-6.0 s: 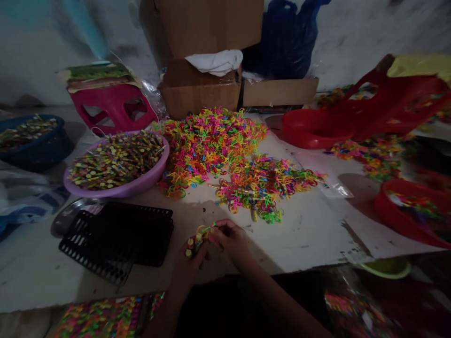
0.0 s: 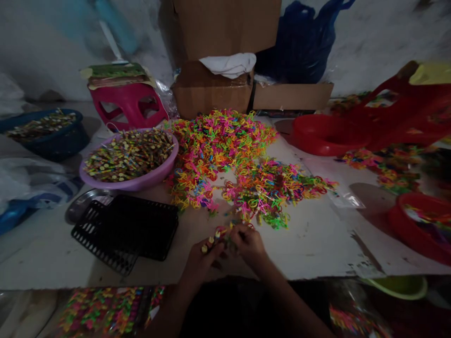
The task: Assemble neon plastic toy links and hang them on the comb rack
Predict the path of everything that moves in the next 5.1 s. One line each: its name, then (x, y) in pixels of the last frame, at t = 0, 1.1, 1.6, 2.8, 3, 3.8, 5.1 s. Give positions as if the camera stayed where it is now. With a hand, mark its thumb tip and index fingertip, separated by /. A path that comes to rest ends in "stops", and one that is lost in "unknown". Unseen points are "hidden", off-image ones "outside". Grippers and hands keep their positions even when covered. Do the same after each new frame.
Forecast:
bundle of striped candy sticks: (211, 241) (191, 231) (202, 221) (210, 242) (195, 230) (206, 239) (201, 233)
pink plastic toy with purple wheel: hidden (218, 208) (222, 223) (232, 214) (232, 210) (222, 237) hidden
left hand: (222, 243)/(222, 248) (201, 228)/(199, 223) (211, 220)/(211, 220) (213, 241)/(216, 234) (203, 229)/(200, 222) (217, 237)/(215, 234) (209, 227)/(208, 231)
right hand: (237, 225)/(238, 238) (223, 205)/(220, 206) (227, 208)/(226, 215) (237, 203)/(234, 214) (234, 203)/(232, 211) (222, 221)/(228, 234) (223, 239)/(210, 232)

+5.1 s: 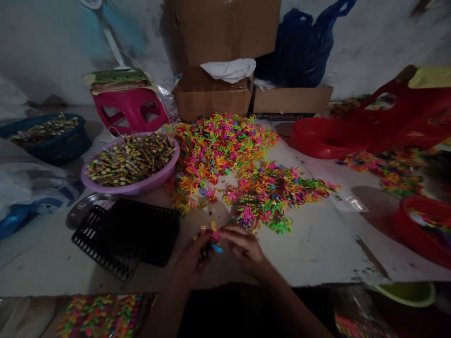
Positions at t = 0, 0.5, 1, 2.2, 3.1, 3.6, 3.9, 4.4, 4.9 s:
bundle of striped candy sticks: (202, 238) (207, 262) (200, 242) hidden (193, 230) (209, 219) (205, 227) hidden hidden
pink, yellow and blue plastic toy: (216, 239) (217, 249) (232, 228) hidden hidden hidden hidden hidden hidden
pink plastic toy with red and blue wheels: hidden hidden hidden hidden (211, 197) (221, 218) (226, 238) (229, 235) (229, 236)
left hand: (210, 233)/(209, 236) (216, 241)/(218, 248) (213, 239)/(211, 239) (216, 231)/(212, 228) (198, 229)/(200, 226) (217, 218)/(215, 214) (217, 227)/(217, 227) (223, 230)/(225, 232) (223, 231)/(227, 234)
right hand: (224, 245)/(211, 237) (229, 252)/(214, 234) (228, 231)/(225, 234) (254, 212)/(264, 199) (214, 199)/(217, 200) (221, 211)/(221, 207) (230, 242)/(223, 226) (233, 224)/(233, 236) (234, 226)/(235, 241)

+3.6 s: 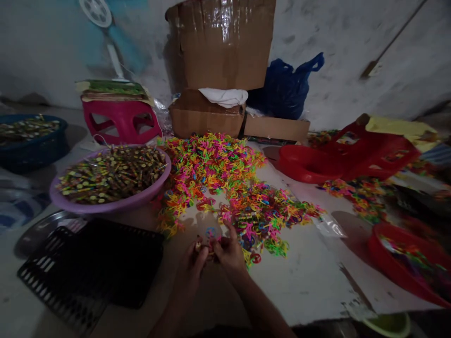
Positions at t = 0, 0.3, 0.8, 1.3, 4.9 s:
bundle of striped candy sticks: (198, 246) (194, 256) hidden hidden hidden
pink plastic toy with red and blue wheels: (211, 244) (217, 270) (221, 268) (221, 269) hidden
left hand: (208, 246)/(205, 239) (208, 256)/(207, 256) (215, 262)/(216, 263) (215, 264)/(218, 265) unknown
right hand: (212, 237)/(212, 231) (221, 276)/(214, 256) (226, 255)/(225, 268) (226, 257)/(227, 273) (229, 251)/(223, 249)

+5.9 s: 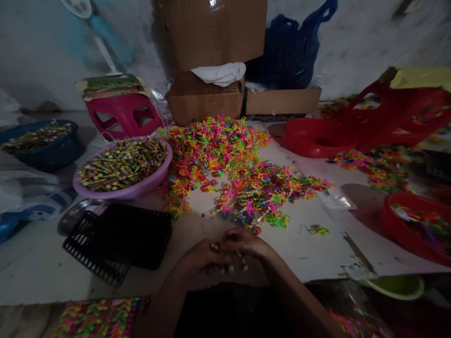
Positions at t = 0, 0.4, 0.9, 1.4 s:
bundle of striped candy sticks: (228, 257) (231, 244) (218, 247) (219, 238)
left hand: (231, 258)/(236, 260) (216, 229)/(223, 232) (217, 229)/(222, 234) (215, 230)/(214, 227)
right hand: (221, 246)/(221, 248) (229, 229)/(230, 232) (231, 230)/(228, 225) (224, 236)/(219, 228)

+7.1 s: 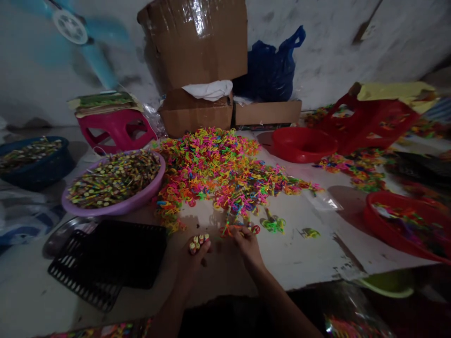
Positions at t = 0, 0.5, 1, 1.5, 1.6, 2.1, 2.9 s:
bundle of striped candy sticks: (199, 243) (207, 245) (210, 251) (215, 257) (212, 247) (207, 256) (208, 255)
orange and green plastic toy with red wheel: (228, 229) (223, 239) (224, 243) (228, 250) (228, 243) hidden hidden
left hand: (210, 240)/(208, 238) (219, 243)/(216, 240) (220, 249)/(218, 244) (226, 258)/(226, 255) (223, 249)/(223, 246) (216, 258)/(211, 259) (219, 253)/(217, 248)
right hand: (231, 227)/(232, 235) (227, 230)/(230, 239) (226, 237)/(233, 250) (229, 238)/(237, 251) (235, 226)/(238, 237) (234, 263)/(226, 259) (225, 240)/(228, 251)

